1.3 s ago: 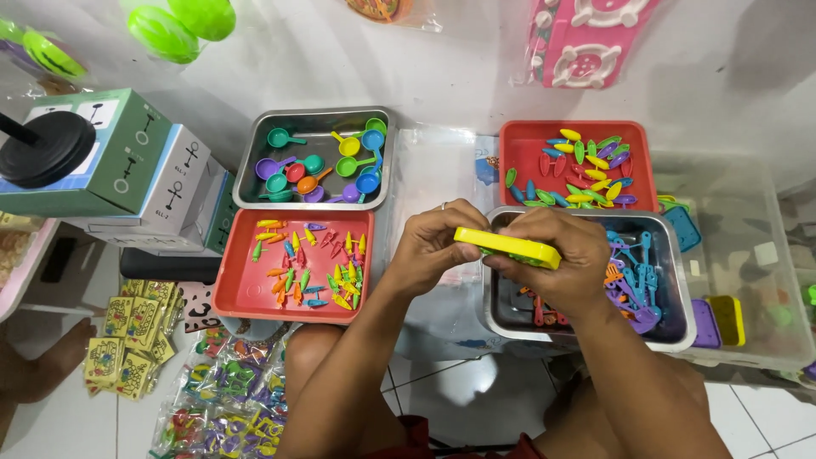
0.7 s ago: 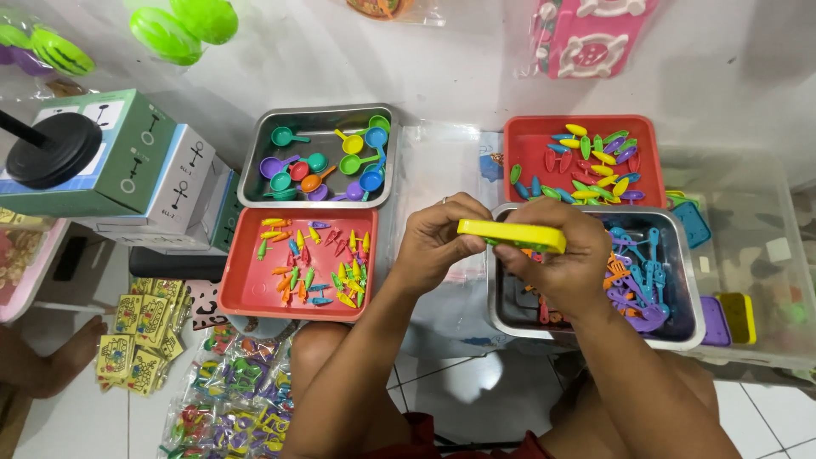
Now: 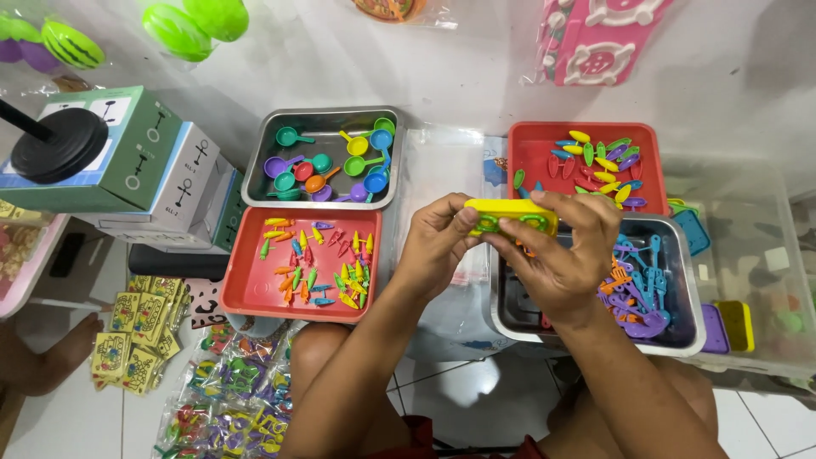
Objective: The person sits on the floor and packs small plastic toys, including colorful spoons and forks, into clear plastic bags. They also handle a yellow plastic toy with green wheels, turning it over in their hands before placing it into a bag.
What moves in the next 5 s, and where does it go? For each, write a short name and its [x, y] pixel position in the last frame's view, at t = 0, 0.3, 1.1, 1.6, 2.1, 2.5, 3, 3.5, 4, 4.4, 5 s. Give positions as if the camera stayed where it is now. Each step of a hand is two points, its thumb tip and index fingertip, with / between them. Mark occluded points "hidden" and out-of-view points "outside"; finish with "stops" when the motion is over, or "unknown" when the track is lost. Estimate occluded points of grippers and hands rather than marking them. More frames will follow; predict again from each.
yellow plastic toy with green wheels: [510, 215] [509, 217] [511, 230] [508, 224] [495, 235] [501, 231] [503, 229] [506, 232] [506, 236] [514, 239] [512, 244]
left hand: [471, 207]/[481, 213] [468, 203]/[481, 208] [467, 219]/[479, 213] [468, 220]/[473, 208] [455, 241]/[451, 228] [468, 246]/[461, 228] [483, 245]/[471, 226] [486, 248]/[475, 228] [487, 248]/[475, 229] [494, 250]/[486, 233] [495, 251]/[492, 238]
right hand: [490, 227]/[501, 220] [489, 230]/[503, 225] [494, 238]/[510, 224] [503, 230]/[510, 231] [506, 233]/[518, 233] [512, 227]/[524, 230] [509, 229]/[520, 224] [510, 232]/[520, 230] [512, 234]/[525, 235] [511, 241]/[516, 234] [508, 243]/[516, 245]

